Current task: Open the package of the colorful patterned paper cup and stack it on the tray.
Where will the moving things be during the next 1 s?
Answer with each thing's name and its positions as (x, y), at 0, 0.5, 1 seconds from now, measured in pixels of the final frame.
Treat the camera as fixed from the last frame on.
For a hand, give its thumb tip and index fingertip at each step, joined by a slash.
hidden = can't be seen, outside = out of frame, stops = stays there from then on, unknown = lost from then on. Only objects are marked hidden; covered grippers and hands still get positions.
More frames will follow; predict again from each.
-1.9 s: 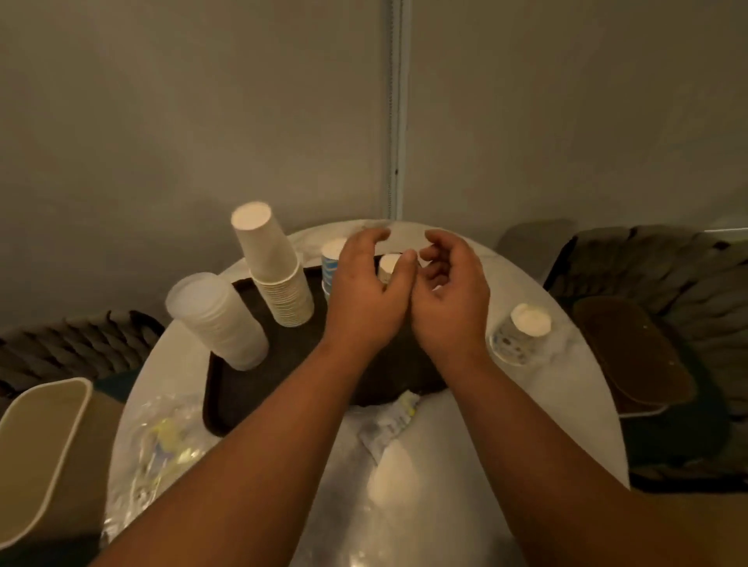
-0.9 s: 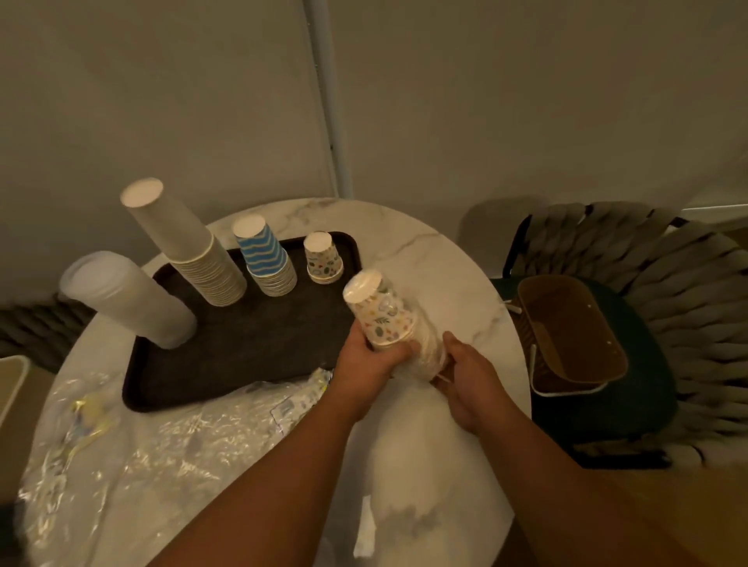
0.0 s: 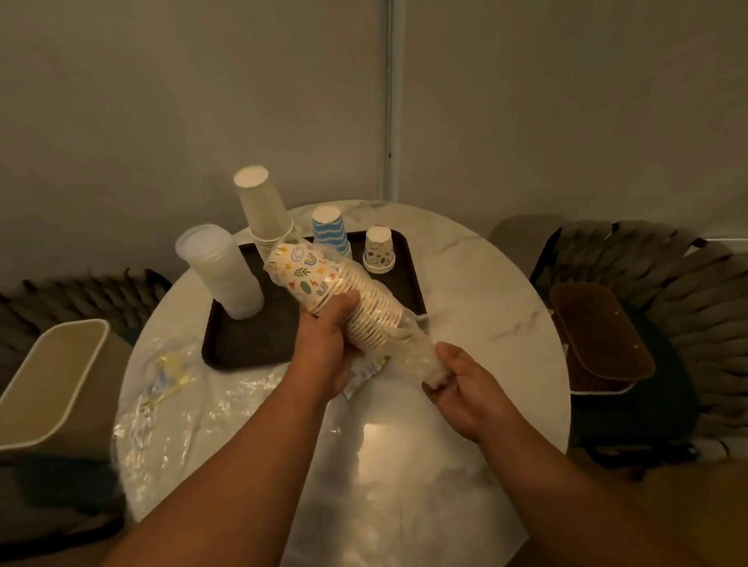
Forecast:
stack of colorful patterned paper cups: (337, 293) (375, 294) (385, 291)
clear plastic cup sleeve: (365, 318) (397, 320) (408, 321)
left hand: (358, 300)/(344, 279) (388, 298)/(369, 282) (391, 290)/(382, 278)
right hand: (432, 347)/(429, 347) (459, 357)/(443, 353) (462, 347)/(463, 338)

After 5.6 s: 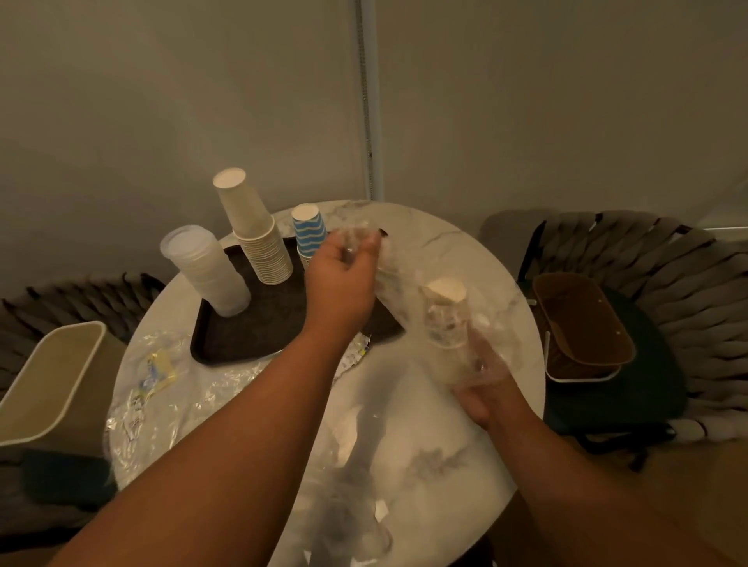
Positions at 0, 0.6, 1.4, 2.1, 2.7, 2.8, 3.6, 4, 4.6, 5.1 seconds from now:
stack of colorful patterned paper cups: (448, 327) (507, 266) (466, 280) (465, 290) (465, 296) (464, 296) (355, 276) (342, 277) (345, 266) (384, 271)
clear plastic cup sleeve: (415, 298) (397, 370) (426, 409) (431, 404) (414, 417) stops
left hand: (374, 231)/(376, 232) (358, 278)/(364, 278) (402, 339)/(363, 326) (393, 359)/(396, 345) (421, 421)/(426, 383) (408, 414)/(418, 382) (374, 272)/(348, 248) (355, 273)/(333, 257) (359, 269)/(335, 247) (364, 232)/(328, 221)
right hand: (449, 331)/(446, 326) (522, 266)/(500, 269) (480, 285)/(457, 282) (478, 297)/(454, 293) (481, 303)/(456, 297) (480, 303)/(454, 298) (350, 326)/(354, 288) (328, 299)/(342, 266) (328, 284)/(350, 264) (368, 285)/(388, 271)

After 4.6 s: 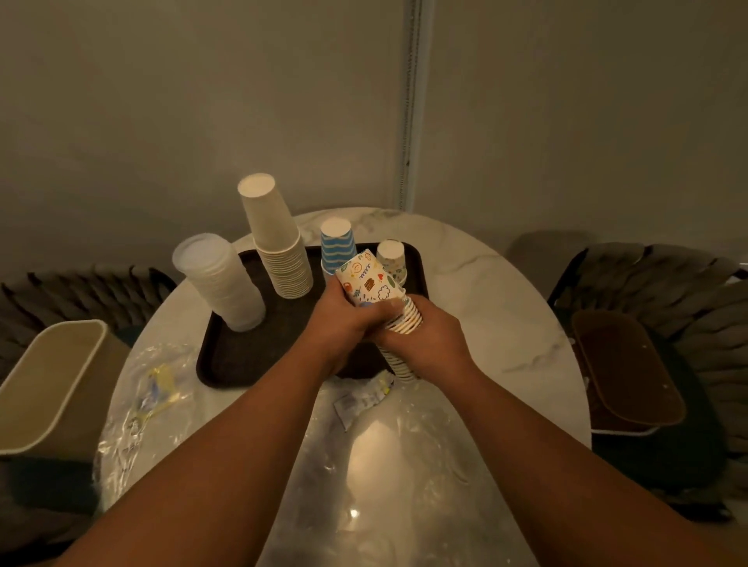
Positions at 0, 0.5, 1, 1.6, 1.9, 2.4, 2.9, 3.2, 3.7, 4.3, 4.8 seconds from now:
stack of colorful patterned paper cups: (383, 302) (425, 308) (458, 285) (461, 290) (445, 301) (429, 313) (451, 291) (466, 290) (463, 285) (408, 286) (409, 286)
colorful patterned paper cup: hidden (373, 243) (401, 223) (399, 258) (405, 246) (405, 246) hidden hidden hidden hidden hidden
colorful patterned paper cup: hidden hidden hidden hidden hidden (411, 269) (395, 213) (393, 243) (396, 257) (399, 240) (399, 240)
left hand: (400, 308)/(373, 276) (406, 262)/(364, 242) (417, 246)/(373, 212) (414, 288)/(362, 254) (430, 285)/(405, 264) (440, 299)/(410, 263) (420, 235)/(382, 209) (415, 263)/(381, 241) (419, 288)/(369, 260) (422, 285)/(397, 259) (426, 284)/(395, 261)
right hand: (365, 324)/(388, 297) (407, 324)/(428, 307) (445, 292)/(452, 275) (443, 307)/(462, 282) (424, 316)/(444, 293) (403, 323)/(424, 296) (430, 303)/(454, 285) (447, 304)/(468, 285) (442, 298)/(462, 280) (393, 310)/(414, 285) (400, 308)/(418, 286)

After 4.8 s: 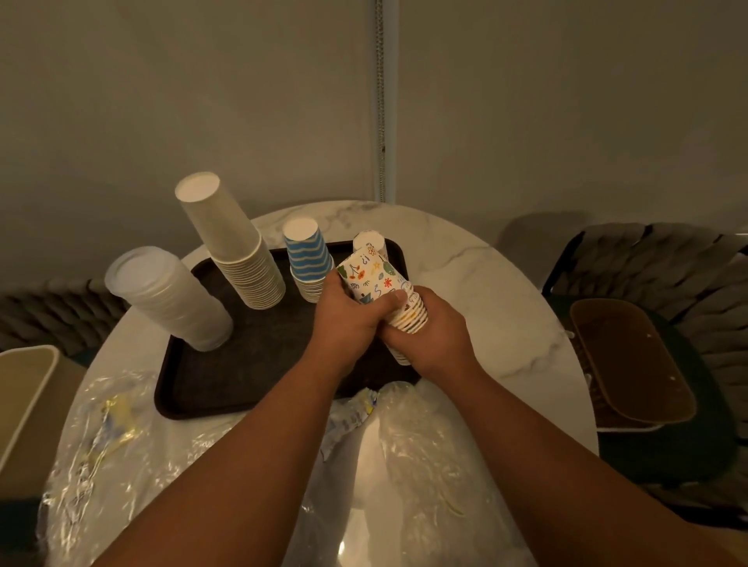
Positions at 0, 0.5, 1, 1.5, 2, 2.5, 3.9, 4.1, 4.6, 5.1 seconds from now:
stack of colorful patterned paper cups: (385, 295) (435, 293) (451, 292) (416, 285) (391, 288) (428, 292) (395, 289) (392, 289) (420, 298) (443, 286)
colorful patterned paper cup: hidden (370, 212) (372, 249) (370, 240) (370, 240) hidden hidden hidden hidden hidden
colorful patterned paper cup: hidden hidden hidden hidden hidden (363, 198) (370, 237) (370, 237) hidden hidden
colorful patterned paper cup: hidden hidden hidden hidden hidden hidden hidden hidden (360, 203) (368, 235)
left hand: (403, 292)/(367, 267) (396, 231)/(347, 197) (397, 269)/(351, 241) (420, 276)/(384, 253) (409, 300)/(373, 261) (396, 223)/(345, 192) (416, 301)/(379, 265) (410, 299)/(372, 266) (398, 221)/(350, 201) (399, 249)/(355, 233)
right hand: (374, 322)/(395, 293) (417, 309)/(440, 287) (433, 311)/(453, 287) (400, 308)/(428, 279) (380, 318)/(404, 283) (409, 313)/(434, 288) (384, 324)/(410, 284) (384, 327)/(409, 290) (404, 318)/(430, 291) (429, 304)/(454, 282)

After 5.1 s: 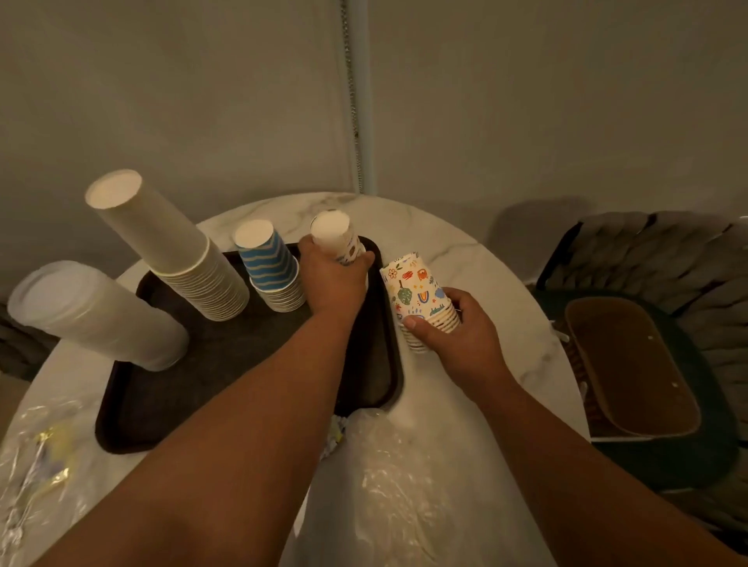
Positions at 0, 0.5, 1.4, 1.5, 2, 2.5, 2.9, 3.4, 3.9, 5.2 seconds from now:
stack of colorful patterned paper cups: (418, 298) (420, 295) (358, 312) (363, 308) (373, 290) (401, 290) (420, 296) (391, 287) (352, 299) (422, 304)
colorful patterned paper cup: hidden hidden hidden hidden hidden (325, 200) (341, 242) (334, 241) (334, 241) hidden
left hand: (372, 252)/(322, 235) (376, 271)/(309, 257) (373, 317)/(340, 288) (377, 312)/(341, 282) (391, 299)/(355, 270) (363, 226)/(299, 180) (368, 268)/(315, 224) (335, 270)/(302, 258) (369, 305)/(341, 280) (375, 265)/(306, 227)
right hand: (403, 320)/(431, 294) (409, 314)/(429, 289) (348, 346)/(381, 304) (355, 341)/(386, 299) (368, 323)/(397, 284) (387, 313)/(418, 284) (414, 322)/(439, 291) (382, 318)/(414, 285) (349, 344)/(382, 296) (415, 330)/(443, 293)

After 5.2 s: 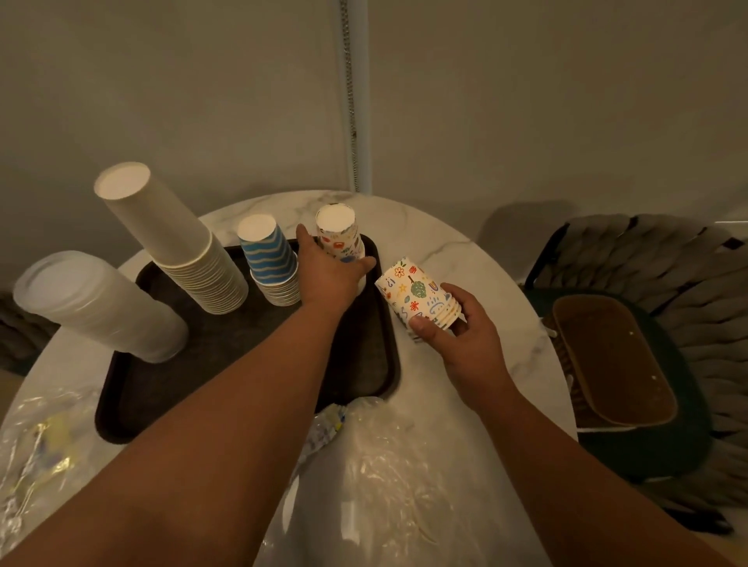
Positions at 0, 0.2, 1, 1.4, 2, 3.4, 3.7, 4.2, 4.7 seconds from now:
stack of colorful patterned paper cups: (418, 297) (405, 293) (356, 287) (395, 287) (384, 279) (365, 295) (376, 296) (405, 294) (399, 281)
colorful patterned paper cup: hidden hidden hidden (351, 246) (334, 225) (332, 227) hidden hidden hidden
left hand: (372, 260)/(305, 223) (356, 262)/(300, 242) (378, 290)/(333, 253) (387, 253)/(338, 225) (368, 234)/(319, 210) (348, 255)/(338, 258) (334, 207)/(301, 206) (365, 225)/(328, 194) (343, 208)/(306, 196)
right hand: (412, 321)/(439, 286) (400, 318)/(432, 284) (349, 330)/(386, 285) (376, 302)/(404, 268) (384, 297)/(404, 268) (358, 328)/(391, 291) (369, 319)/(402, 286) (408, 313)/(435, 287) (400, 302)/(427, 274)

